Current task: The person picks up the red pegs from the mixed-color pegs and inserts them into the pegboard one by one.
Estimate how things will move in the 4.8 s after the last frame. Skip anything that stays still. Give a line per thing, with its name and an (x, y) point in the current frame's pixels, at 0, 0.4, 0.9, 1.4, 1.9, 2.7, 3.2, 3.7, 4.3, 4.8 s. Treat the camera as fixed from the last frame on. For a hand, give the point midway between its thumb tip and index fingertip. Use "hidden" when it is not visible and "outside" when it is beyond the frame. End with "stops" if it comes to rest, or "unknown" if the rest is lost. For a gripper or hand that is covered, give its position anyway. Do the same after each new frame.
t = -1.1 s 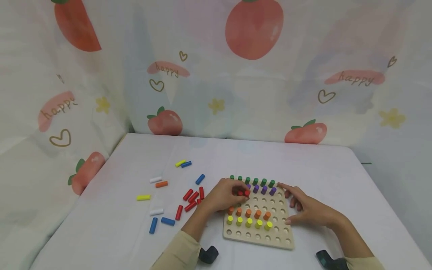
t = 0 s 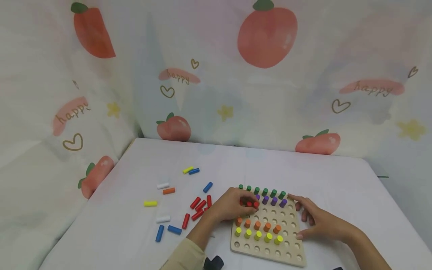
left hand: (264, 207) (265, 207) (265, 206) (265, 206) (266, 207) (265, 207) (265, 207) (265, 207) (250, 203) (229, 198)

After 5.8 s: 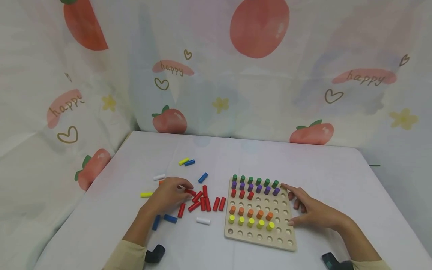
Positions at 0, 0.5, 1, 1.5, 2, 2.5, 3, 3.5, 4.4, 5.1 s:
red wooden peg: (192, 193) (190, 193) (189, 193) (186, 190) (185, 189) (186, 190) (187, 189) (197, 181) (219, 178) (233, 178)
left hand: (201, 192) (197, 192) (197, 192) (194, 188) (196, 189) (197, 191) (198, 191) (208, 183) (229, 181) (243, 180)

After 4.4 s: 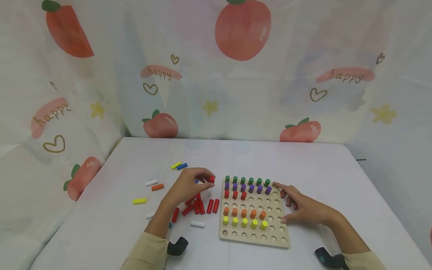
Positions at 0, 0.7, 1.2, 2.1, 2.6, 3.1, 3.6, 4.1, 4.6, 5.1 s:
red wooden peg: (211, 179) (225, 179) (233, 179) (247, 182) (252, 186) (253, 189) (253, 192) stops
left hand: (222, 181) (235, 180) (243, 181) (257, 184) (261, 186) (262, 192) (262, 194) stops

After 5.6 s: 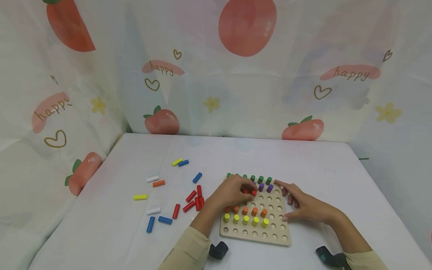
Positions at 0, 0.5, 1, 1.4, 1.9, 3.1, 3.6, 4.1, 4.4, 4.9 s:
red wooden peg: (199, 191) (199, 191) (199, 191) (199, 191) hidden (196, 190) (192, 190) (191, 189) stops
left hand: (263, 194) (263, 194) (260, 194) (253, 193) (240, 192) (205, 187) (199, 187) (198, 187) (197, 182) (198, 183)

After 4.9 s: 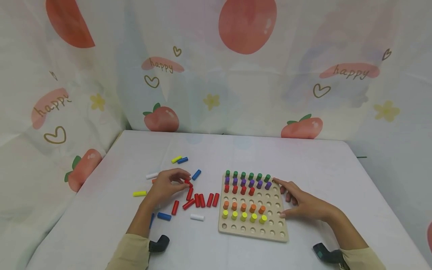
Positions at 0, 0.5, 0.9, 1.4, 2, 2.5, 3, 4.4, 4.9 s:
red wooden peg: (188, 183) (189, 183) (190, 182) (197, 177) (209, 175) (218, 176) (227, 177) (252, 179) (259, 181)
left hand: (198, 180) (200, 183) (200, 184) (207, 179) (218, 177) (227, 177) (237, 179) (262, 181) (268, 183)

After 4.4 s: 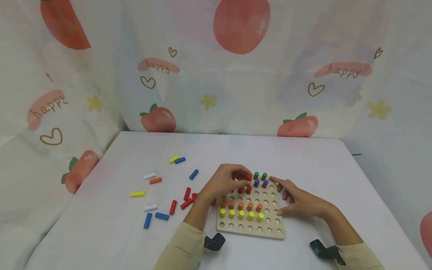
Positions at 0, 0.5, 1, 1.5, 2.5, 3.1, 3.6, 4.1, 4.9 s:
red wooden peg: (248, 177) (256, 180) (259, 183) (258, 186) (258, 188) stops
left hand: (258, 179) (265, 181) (268, 186) (267, 188) stops

